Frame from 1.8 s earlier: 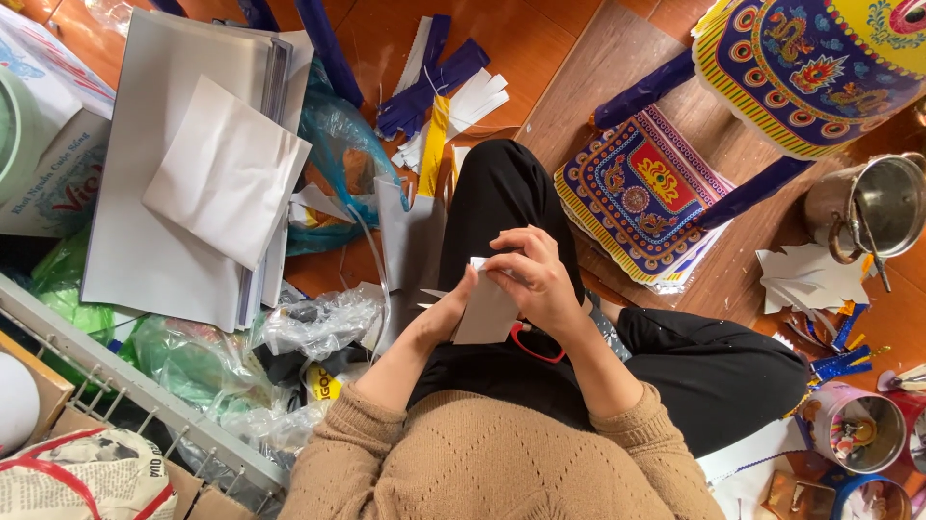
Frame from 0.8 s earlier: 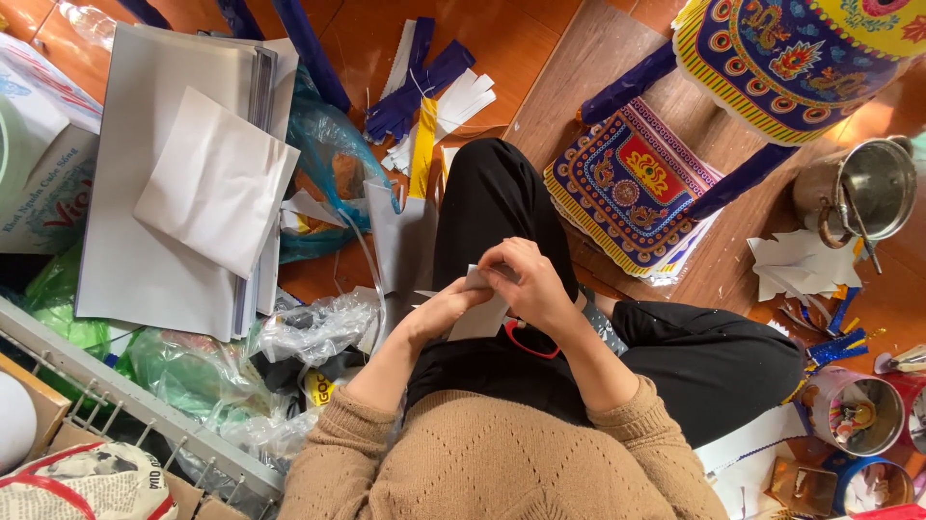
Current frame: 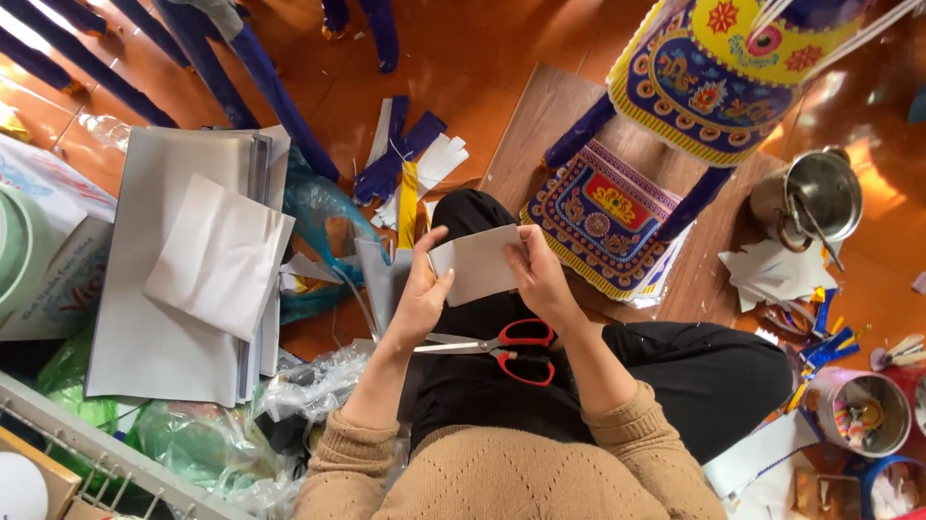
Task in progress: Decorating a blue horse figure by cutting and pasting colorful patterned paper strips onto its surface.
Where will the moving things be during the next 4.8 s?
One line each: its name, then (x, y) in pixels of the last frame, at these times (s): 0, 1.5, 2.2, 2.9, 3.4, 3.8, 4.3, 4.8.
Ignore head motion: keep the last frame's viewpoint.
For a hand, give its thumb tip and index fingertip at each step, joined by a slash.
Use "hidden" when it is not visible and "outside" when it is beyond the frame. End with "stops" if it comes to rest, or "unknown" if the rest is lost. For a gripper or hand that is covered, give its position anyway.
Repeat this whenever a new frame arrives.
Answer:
folded silver holographic paper: (476, 264) (475, 264) (485, 295) (493, 304) (491, 296) (497, 292) (494, 305) (491, 314)
left hand: (452, 271)/(444, 227) (447, 268)/(444, 239) (445, 302)/(458, 309) (492, 299)/(487, 314) (491, 288)/(491, 307) (487, 283)/(494, 304) (465, 305)/(468, 330) (486, 306)/(484, 339)
right hand: (511, 245)/(508, 243) (509, 259)/(503, 265) (527, 285)/(513, 282) (526, 270)/(508, 290) (499, 269)/(505, 277) (494, 285)/(498, 277) (504, 290)/(512, 290) (495, 291)/(506, 291)

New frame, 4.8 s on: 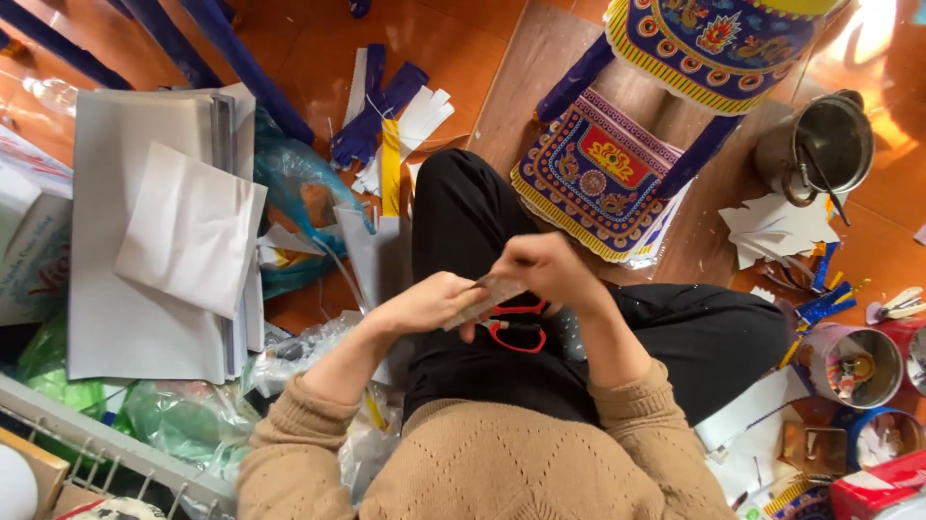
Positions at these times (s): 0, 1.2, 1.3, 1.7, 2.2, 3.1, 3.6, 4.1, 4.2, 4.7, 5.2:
folded silver holographic paper: (486, 299) (401, 198) (393, 194) (371, 198) (373, 213) (393, 214) (418, 233) (418, 225) (414, 225) (419, 217) (426, 195)
red-handled scissors: (495, 324) (487, 323) (489, 320) (506, 300) (454, 292) (459, 283) (470, 271) (470, 273) (470, 272) (476, 264) (473, 264)
left hand: (482, 291)/(479, 324) (415, 225)/(410, 227) (407, 224)/(406, 210) (392, 222)/(382, 225) (397, 235)/(390, 237) (418, 236)/(409, 228) (448, 232)/(440, 227) (454, 224)/(443, 216) (451, 223)/(440, 215) (465, 229)/(453, 223) (455, 226)/(433, 210)
right hand: (491, 275)/(502, 275) (516, 337)/(506, 301) (526, 343)/(501, 301) (509, 337)/(497, 307) (443, 321)/(436, 280) (458, 306)/(449, 290) (459, 296)/(451, 282) (464, 301)/(454, 289) (464, 302)/(455, 290) (466, 303)/(457, 281) (471, 303)/(461, 288)

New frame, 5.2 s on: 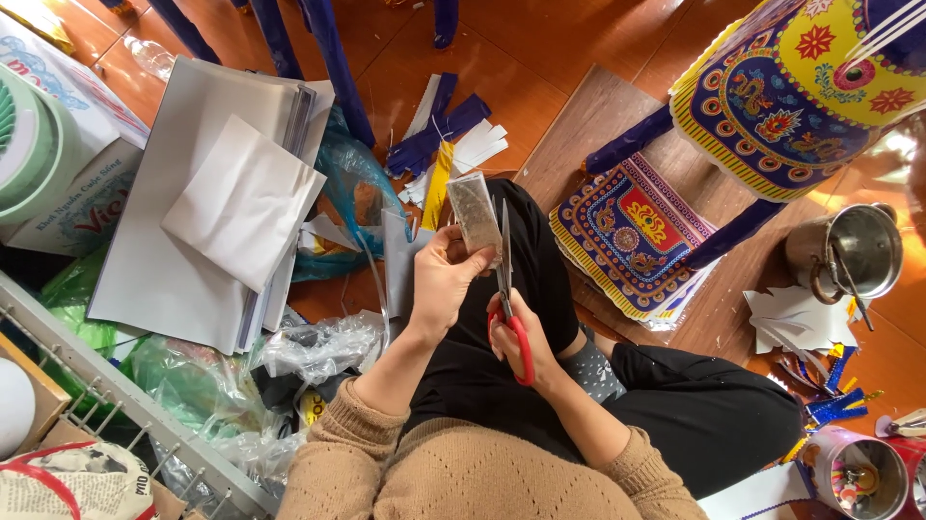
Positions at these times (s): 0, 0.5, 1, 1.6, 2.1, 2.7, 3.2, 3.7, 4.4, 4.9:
folded silver holographic paper: (475, 217) (489, 226) (489, 231) (486, 240) (493, 252) (504, 258) (485, 269) (489, 286) (503, 292) (503, 292)
red-handled scissors: (505, 289) (509, 298) (504, 300) (502, 301) (505, 307) (511, 300) (502, 311) (505, 301) stops
left hand: (497, 250)/(477, 231) (496, 259)/(472, 230) (488, 265)/(471, 233) (484, 250)/(475, 255) (498, 258)/(487, 266) (492, 246)/(485, 254) (488, 242)/(481, 241) (500, 259)/(493, 259) (512, 259)/(504, 263) (504, 252)/(525, 260)

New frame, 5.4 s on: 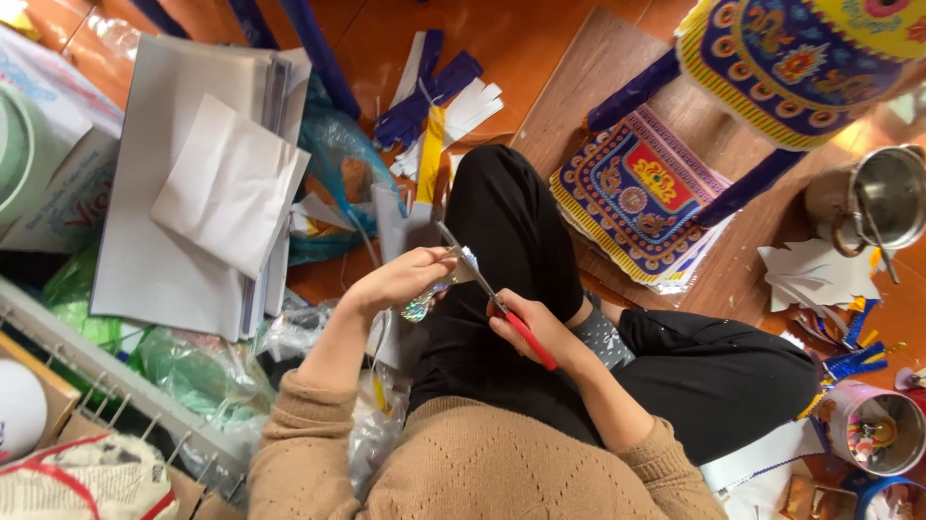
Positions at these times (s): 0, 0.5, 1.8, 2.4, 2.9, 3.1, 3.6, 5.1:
folded silver holographic paper: (434, 289) (393, 319) (371, 312) (476, 269) (483, 263) (482, 256) (480, 254) (456, 241)
red-handled scissors: (496, 300) (458, 319) (528, 237) (554, 225) (560, 219) (556, 222) (546, 226) (495, 252)
silver paper offcut strip: hidden hidden (461, 251) (467, 231) (497, 199) (501, 186) (519, 184) (496, 195)
left hand: (452, 261)/(453, 279) (407, 290)/(412, 304) (378, 270)/(397, 273) (502, 246)/(503, 232) (511, 234)/(503, 233) (509, 230)/(500, 227) (506, 229)/(500, 216) (485, 224)/(485, 208)
right hand: (493, 321)/(492, 320) (457, 333)/(460, 335) (494, 259)/(508, 228) (514, 246)/(533, 219) (515, 238)/(536, 215) (516, 238)/(540, 210) (512, 239)/(534, 210) (504, 266)/(478, 270)

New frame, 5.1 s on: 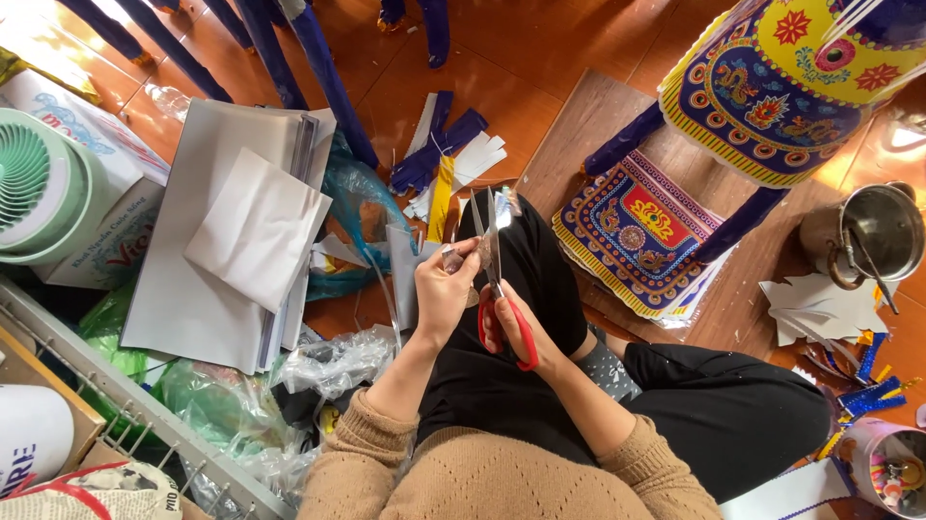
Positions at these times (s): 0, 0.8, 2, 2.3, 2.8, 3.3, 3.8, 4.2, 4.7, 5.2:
silver paper offcut strip: (492, 228) (511, 251) (508, 278) (505, 275) (499, 267) (487, 264) (488, 245) (490, 233) (500, 230) (510, 236)
left hand: (483, 255)/(483, 241) (478, 256)/(464, 236) (486, 267)/(466, 248) (485, 272)/(469, 252) (485, 265)/(464, 242) (493, 268)/(470, 246) (490, 268)/(466, 247) (491, 269)/(469, 248) (486, 268)/(463, 246) (490, 275)/(469, 250)
right hand: (502, 294)/(479, 300) (491, 321)/(482, 308) stops

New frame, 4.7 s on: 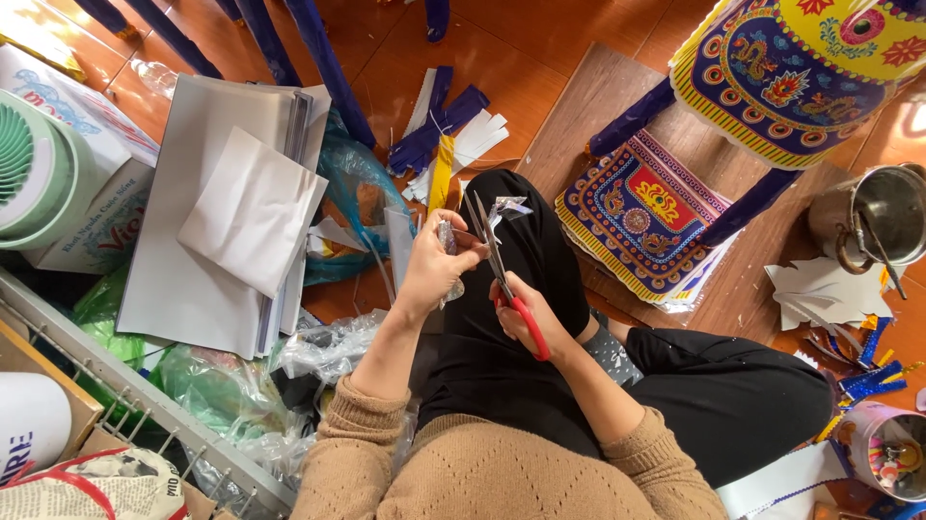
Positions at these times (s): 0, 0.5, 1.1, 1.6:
silver paper offcut strip: (502, 212) (513, 219) (512, 229) (508, 239)

